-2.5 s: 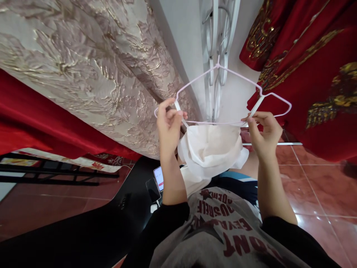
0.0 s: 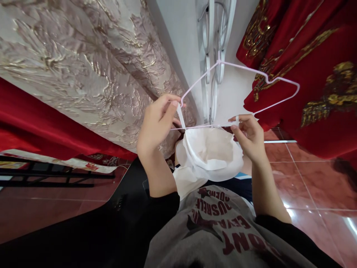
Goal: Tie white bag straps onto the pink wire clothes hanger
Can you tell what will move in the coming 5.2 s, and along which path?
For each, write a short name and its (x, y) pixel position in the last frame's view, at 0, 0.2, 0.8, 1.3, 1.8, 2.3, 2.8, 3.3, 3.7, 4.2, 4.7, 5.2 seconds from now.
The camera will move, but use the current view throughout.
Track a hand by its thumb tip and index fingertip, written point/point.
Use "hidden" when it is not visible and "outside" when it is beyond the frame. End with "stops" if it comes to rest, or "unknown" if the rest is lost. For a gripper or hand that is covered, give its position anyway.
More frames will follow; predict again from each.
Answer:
pink wire clothes hanger: (223, 97) (225, 96) (225, 97) (208, 96) (211, 96) (210, 96) (212, 95) (216, 96) (217, 96) (212, 97) stops
white fabric bag with straps: (211, 153) (212, 155) (210, 154) (222, 146) (217, 145) (217, 146) (212, 146) (209, 147) (212, 146) (205, 146) (211, 150) (221, 148)
left hand: (179, 98)/(181, 101) (178, 93)/(178, 105) (169, 118)/(177, 126) (149, 106)/(159, 120) (154, 109)/(163, 121) (155, 108)/(164, 121) (155, 110)/(165, 122) (165, 117)/(165, 114) (144, 105)/(148, 106) (159, 117)/(167, 123) (156, 114)/(164, 124) (157, 113)/(165, 124)
right hand: (231, 126)/(233, 123) (232, 128)/(233, 124) (231, 125)/(230, 119) (275, 101)/(276, 92) (280, 94)/(271, 88) (274, 89)/(264, 90) (228, 107)/(223, 103) (215, 125)/(209, 122) (217, 122)/(213, 123) (216, 128)/(209, 123) (250, 108)/(249, 104) (307, 111)/(308, 104)

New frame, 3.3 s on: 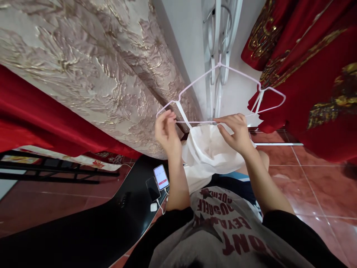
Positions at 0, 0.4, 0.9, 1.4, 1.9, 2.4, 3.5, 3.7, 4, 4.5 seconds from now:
pink wire clothes hanger: (220, 97) (221, 97) (216, 98) (214, 98) (215, 98) (227, 99) (230, 99) (231, 97) (229, 97) (225, 98)
white fabric bag with straps: (213, 147) (215, 147) (208, 147) (214, 150) (224, 148) (216, 160) (207, 160) (211, 159) stops
left hand: (170, 117)/(169, 115) (150, 106)/(153, 106) (164, 118)/(172, 123) (161, 114)/(168, 124) (162, 113)/(169, 124) (172, 120)/(180, 129) (166, 114)/(157, 100) (179, 108)/(173, 90) (178, 103)/(178, 103) (164, 118)/(173, 123)
right hand: (219, 126)/(212, 123) (221, 123)/(217, 124) (220, 129)/(213, 123) (255, 110)/(254, 105) (314, 113)/(315, 105) (246, 128)/(245, 113) (243, 127)/(246, 110) (241, 127)/(244, 111) (239, 128)/(241, 113) (234, 128)/(236, 113)

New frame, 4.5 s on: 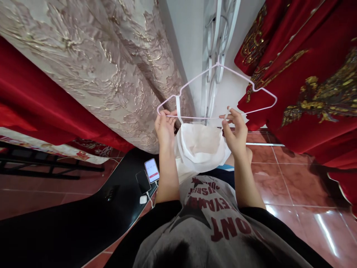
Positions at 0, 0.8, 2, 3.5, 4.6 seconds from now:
white fabric bag with straps: (202, 147) (210, 141) (206, 146) (214, 145) (203, 143)
left hand: (162, 109)/(170, 115) (156, 102)/(163, 112) (165, 99)/(179, 100) (180, 108)/(185, 114) (171, 94)/(178, 96)
right hand: (224, 122)/(226, 109) (256, 89)/(255, 95) (213, 122)/(205, 121) (244, 111)/(242, 104) (224, 118)/(224, 112)

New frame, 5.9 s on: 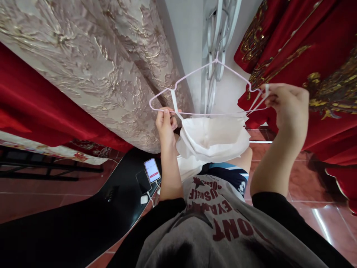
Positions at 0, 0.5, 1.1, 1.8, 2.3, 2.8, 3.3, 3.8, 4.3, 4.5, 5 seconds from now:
white fabric bag with straps: (213, 139) (207, 140) (204, 146) (196, 142) (207, 142) (211, 138) (201, 145) (199, 142) (197, 144) (198, 145) (204, 144)
left hand: (167, 104)/(170, 116) (168, 104)/(172, 113) (172, 112)/(174, 122) (141, 110)/(144, 107) (165, 104)/(168, 116) (165, 104)/(168, 116) (169, 116)/(162, 111) (149, 102)/(143, 93) (139, 105)/(141, 100) (140, 105)/(139, 98) (175, 81)/(176, 84)
right hand: (268, 85)/(261, 89) (217, 114)/(214, 112) (213, 119)/(206, 117) (212, 122)/(206, 116) (239, 105)/(238, 103) (273, 92)/(270, 93) (231, 114)/(227, 114) (233, 114)/(231, 113) (230, 115)/(227, 114) stops

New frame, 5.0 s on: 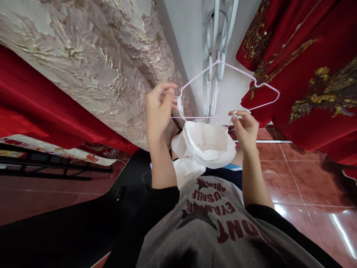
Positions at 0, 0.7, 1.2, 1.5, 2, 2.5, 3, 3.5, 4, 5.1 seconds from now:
pink wire clothes hanger: (219, 92) (222, 90) (221, 91) (220, 91) (215, 91) (220, 93) (219, 92) (215, 93) (211, 92) (218, 91)
white fabric bag with straps: (206, 144) (209, 146) (224, 139) (219, 141) (210, 143) (207, 144) (206, 146) (196, 143) (209, 144) (202, 145)
left hand: (176, 83)/(177, 86) (171, 108)/(179, 116) (167, 108)/(175, 117) (169, 109)/(176, 117) (167, 109)/(174, 118) (176, 114)/(181, 118) (184, 106)/(185, 108) (159, 111)/(162, 111) (170, 110)/(175, 116) (169, 117)/(169, 117)
right hand: (233, 117)/(230, 115) (248, 112)/(241, 111) (290, 84)/(286, 83) (278, 88)/(271, 86) (263, 106)/(261, 110) (212, 123)/(207, 118) (213, 123)/(208, 120) (211, 124)/(205, 120) (247, 102)/(247, 100) (232, 113)/(230, 107)

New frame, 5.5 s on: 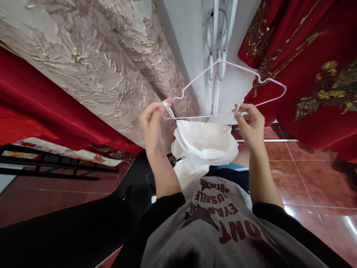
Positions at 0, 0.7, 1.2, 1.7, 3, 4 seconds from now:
pink wire clothes hanger: (222, 91) (223, 90) (223, 91) (221, 92) (214, 91) (217, 92)
white fabric bag with straps: (205, 142) (208, 140) (208, 141) (211, 145) (223, 138) (209, 143)
left hand: (164, 108)/(169, 107) (179, 92)/(178, 97) (174, 106)/(178, 109) (183, 106)/(182, 107) (158, 102)/(167, 116) (168, 114)/(165, 113)
right hand: (236, 114)/(235, 108) (234, 116)/(232, 112) (233, 116)/(233, 113) (230, 119)/(230, 115) (285, 84)/(279, 84) (214, 122)/(208, 118)

